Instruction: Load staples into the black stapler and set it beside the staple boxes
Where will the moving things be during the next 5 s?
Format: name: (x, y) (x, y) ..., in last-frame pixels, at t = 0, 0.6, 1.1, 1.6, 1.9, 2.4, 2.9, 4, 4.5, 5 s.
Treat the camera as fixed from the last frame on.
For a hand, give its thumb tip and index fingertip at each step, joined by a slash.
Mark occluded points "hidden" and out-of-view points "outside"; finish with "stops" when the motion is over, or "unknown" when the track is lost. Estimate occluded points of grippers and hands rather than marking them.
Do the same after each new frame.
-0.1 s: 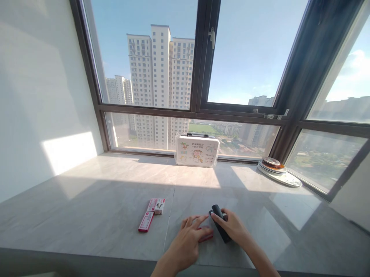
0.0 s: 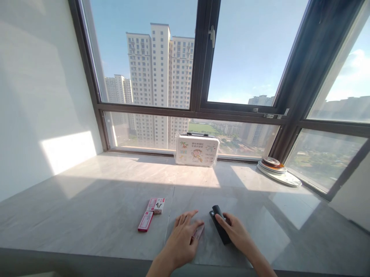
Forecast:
black stapler: (221, 224) (207, 225) (207, 226) (206, 226) (207, 226) (208, 227) (207, 225) stops
red and pink staple box: (199, 232) (205, 239) (205, 239) (205, 239) (205, 239) (205, 239) (205, 239) (205, 239) (204, 244) (200, 240)
pink and white staple box: (145, 221) (145, 221) (158, 232) (181, 228) (183, 231) (201, 234) (202, 237) (202, 237) (202, 241) (199, 237)
pink and white staple box: (151, 205) (151, 205) (151, 205) (151, 205) (151, 205) (151, 205) (154, 204) (199, 229) stops
small white printed box: (159, 205) (159, 205) (159, 205) (159, 205) (159, 205) (159, 205) (159, 205) (159, 205) (171, 205) (194, 211)
left hand: (195, 241)/(206, 225) (191, 237)/(193, 213) (156, 243)/(161, 230) (184, 235)/(179, 215) (186, 241)/(181, 222) (202, 252)/(204, 222) (165, 205)/(170, 201) (202, 244)/(197, 212) (174, 202)/(167, 215) (198, 210)/(192, 229)
right hand: (217, 216)/(218, 222) (211, 221)/(207, 219) (208, 227)/(207, 225) (208, 227)/(207, 228) (208, 227)/(207, 228) (208, 227)/(207, 230) (208, 227)/(207, 228) (211, 225)/(209, 224) (203, 250)/(207, 221) (202, 245)/(200, 227)

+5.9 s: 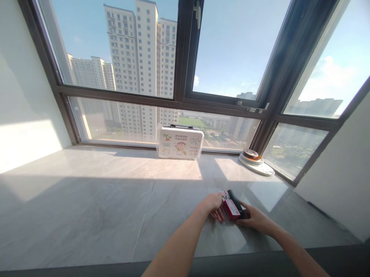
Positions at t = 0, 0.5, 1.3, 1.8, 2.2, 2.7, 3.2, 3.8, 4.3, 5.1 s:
left hand: (223, 193)/(224, 211) (175, 193)/(178, 193) (178, 218)/(180, 204) (178, 217)/(180, 203) (177, 218)/(180, 203) (177, 217)/(180, 203) (178, 223)/(181, 205) (174, 225)/(180, 204) (174, 225)/(181, 207) (174, 225)/(182, 207)
right hand: (239, 222)/(234, 208) (227, 236)/(233, 244) (184, 214)/(180, 203) (182, 217)/(179, 202) (181, 218)/(179, 203) unknown

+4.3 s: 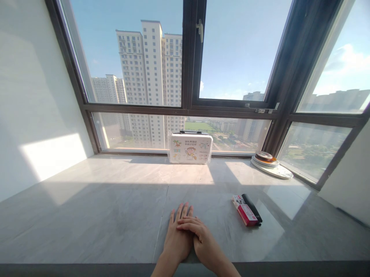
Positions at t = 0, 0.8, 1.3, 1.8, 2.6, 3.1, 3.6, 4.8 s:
right hand: (196, 239)/(179, 229) (194, 242)/(176, 227) (187, 239)/(177, 235) (173, 231)/(170, 213) (175, 223)/(174, 210) (177, 239)/(175, 238) (180, 225)/(177, 223) (177, 229)/(173, 228)

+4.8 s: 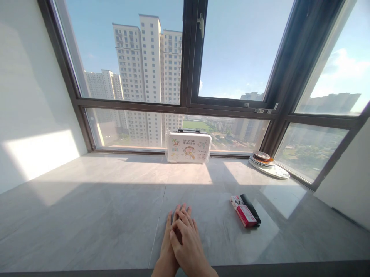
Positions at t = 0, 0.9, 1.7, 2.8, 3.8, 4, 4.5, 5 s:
black stapler: (251, 209) (251, 209) (211, 214) (203, 222) (203, 227) (205, 226) (199, 219) (184, 216)
red and pink staple box: (246, 223) (246, 223) (203, 229) (179, 225) (179, 225) (179, 225) (188, 236) (183, 239)
pink and white staple box: (246, 219) (246, 219) (203, 226) (162, 205) (161, 201) stops
pink and white staple box: (247, 214) (247, 214) (204, 217) (156, 205) (155, 217) stops
small white printed box: (236, 202) (236, 202) (202, 203) (182, 202) stops
left hand: (185, 230)/(196, 213) (190, 226)/(193, 209) (190, 219)/(189, 208) (158, 209)/(155, 202) (157, 221)/(153, 211) (173, 226)/(174, 213) (187, 243)/(188, 227) (183, 249)/(187, 224)
right hand: (176, 232)/(171, 231) (197, 251)/(186, 240) (210, 207)/(207, 213) (204, 215)/(200, 216) (205, 221)/(204, 217) (205, 222)/(205, 216) (205, 218)/(199, 210) (181, 210)/(183, 209)

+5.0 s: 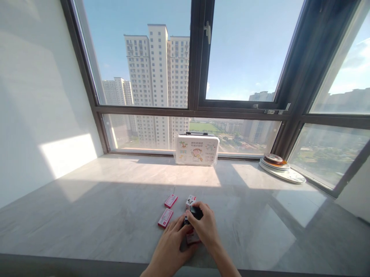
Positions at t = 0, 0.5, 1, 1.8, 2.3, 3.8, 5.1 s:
black stapler: (194, 215) (211, 220) (209, 219) (209, 219) (209, 219) (209, 219) (198, 216)
red and pink staple box: (193, 238) (194, 235) (202, 234) (192, 236) hidden (198, 239) (197, 234)
left hand: (193, 248)/(197, 224) (191, 244)/(192, 229) (190, 246)/(190, 234) (191, 243)/(193, 231) (187, 244)/(191, 233) (189, 229)/(187, 240) (193, 222)/(194, 218)
right hand: (190, 210)/(192, 209) (229, 220)/(224, 226) (211, 229)/(213, 238) (187, 215)/(187, 219) (190, 235)/(190, 238) (207, 235)/(208, 236) (201, 221)/(202, 218)

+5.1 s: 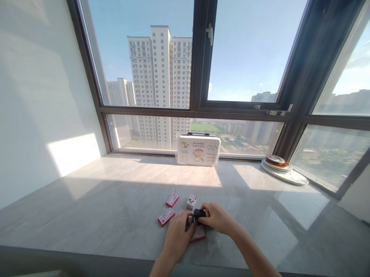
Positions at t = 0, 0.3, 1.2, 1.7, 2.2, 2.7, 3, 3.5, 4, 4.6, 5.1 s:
black stapler: (199, 215) (216, 220) (215, 221) (214, 224) (167, 219) (162, 214) stops
red and pink staple box: (198, 233) (191, 232) hidden hidden hidden hidden (144, 220) stops
pink and white staple box: (172, 200) (172, 200) (175, 202) (183, 200) (156, 203) (148, 202) stops
pink and white staple box: (166, 216) (166, 216) (173, 214) (167, 215) (160, 217) (153, 218) stops
small white printed box: (191, 202) (191, 202) (191, 202) (192, 201) (162, 205) (157, 203) stops
left hand: (194, 221)/(195, 217) (194, 234)/(193, 230) (177, 215)/(177, 195) (193, 211)/(195, 201) (159, 216)/(166, 206) (148, 211)/(152, 199) (195, 225)/(198, 211) (199, 221)/(198, 206) (199, 222)/(197, 206) unknown
right hand: (202, 221)/(203, 218) (214, 219)/(216, 217) (215, 220)/(215, 217) (211, 215)/(213, 226) (166, 215)/(165, 217) (175, 207)/(170, 213) (207, 215)/(204, 209) (209, 224)/(208, 208) (208, 224)/(208, 209) unknown

